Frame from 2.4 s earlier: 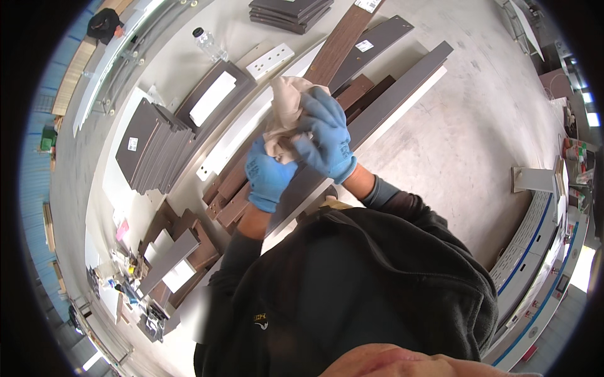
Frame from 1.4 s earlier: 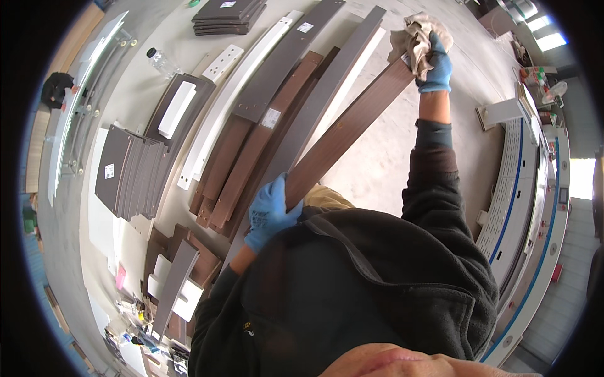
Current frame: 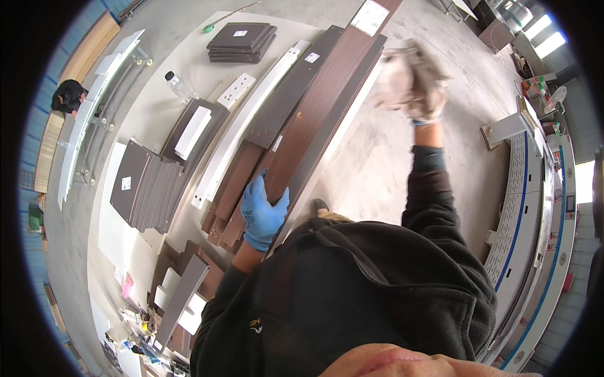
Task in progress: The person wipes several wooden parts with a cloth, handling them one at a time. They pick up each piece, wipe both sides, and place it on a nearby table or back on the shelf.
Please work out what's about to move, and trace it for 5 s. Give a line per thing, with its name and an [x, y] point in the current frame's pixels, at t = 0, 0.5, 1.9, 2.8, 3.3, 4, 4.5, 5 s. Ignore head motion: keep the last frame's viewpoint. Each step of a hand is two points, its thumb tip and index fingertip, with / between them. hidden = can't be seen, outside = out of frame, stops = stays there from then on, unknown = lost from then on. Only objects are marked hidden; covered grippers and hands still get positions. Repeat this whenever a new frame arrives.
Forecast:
beige wiping cloth: [412, 80] [342, 59] [350, 190] [245, 134] [356, 171] [312, 155] [276, 180] [285, 172]
brown wooden plank with label near its end: [316, 102] [344, 94] [248, 116] [220, 121] [217, 97] [195, 146] [138, 157] [130, 176]
left hand: [286, 191]/[265, 170] [310, 177]/[291, 159] [155, 82]/[172, 69] [176, 100]/[201, 81] [111, 117]/[119, 109] [196, 136]/[198, 122] [137, 165]/[142, 159] [126, 171]/[131, 169]
right hand: [430, 66]/[404, 44] [377, 57]/[354, 47] [345, 185]/[340, 175] [260, 172]/[241, 128] [354, 172]/[353, 155] [317, 117]/[292, 127] [271, 161]/[265, 164] [296, 143]/[279, 156]

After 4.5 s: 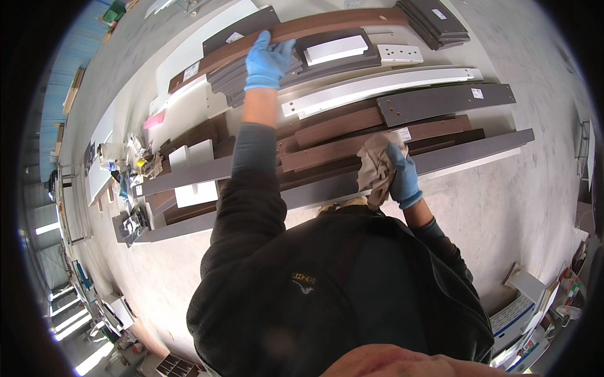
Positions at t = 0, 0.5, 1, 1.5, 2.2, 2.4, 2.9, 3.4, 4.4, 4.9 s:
beige wiping cloth: [379, 165] [389, 163] [423, 165] [425, 176] [454, 155] [504, 184] [544, 224] [536, 211] [463, 212] [453, 171]
brown wooden plank with label near its end: [283, 31] [250, 38] [283, 41] stops
brown wooden plank with label near its middle: [357, 145] [357, 145] [357, 145] [377, 139] [466, 156] [448, 187] [491, 216] [499, 192] [430, 77] [456, 121]
left hand: [264, 33]/[271, 32] [243, 28]/[249, 30] [257, 45]/[256, 44] [357, 154]/[355, 130] [429, 179]/[435, 151] [411, 205]/[421, 173] [430, 211]/[433, 229] [429, 217]/[428, 206] [409, 7]/outside [473, 89]/[478, 65]
right hand: [392, 148]/[383, 143] [420, 152]/[396, 146] [448, 156]/[449, 137] [449, 170]/[443, 151] [472, 149]/[468, 139] [524, 184]/[521, 176] [564, 244]/[574, 209] [563, 204]/[561, 173] [461, 204]/[462, 190] [454, 177]/[441, 123]

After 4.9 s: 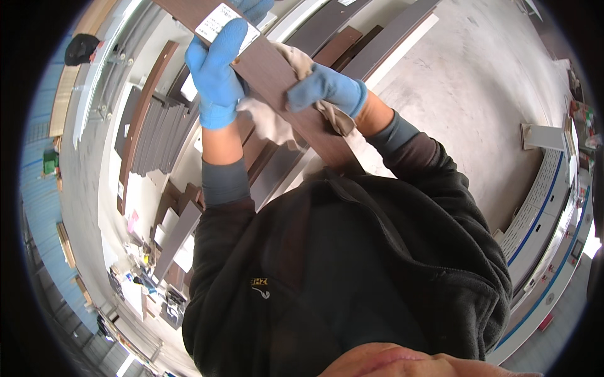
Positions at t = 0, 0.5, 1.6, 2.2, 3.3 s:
beige wiping cloth: [294, 99] [329, 106] [151, 88] [162, 215] [179, 331]
brown wooden plank with label near its end: [137, 118] [137, 118] [120, 169] [146, 314] [242, 375]
brown wooden plank with label near its middle: [257, 58] [135, 143] [184, 300] [197, 318] outside
left hand: [227, 26]/outside [81, 179]/[80, 156] [172, 315]/[163, 300] [193, 333]/[182, 318] outside
right hand: [289, 105]/[250, 72] [334, 118]/[330, 116] [153, 89]/[139, 84] [174, 225]/[168, 216] [185, 335]/[183, 329]

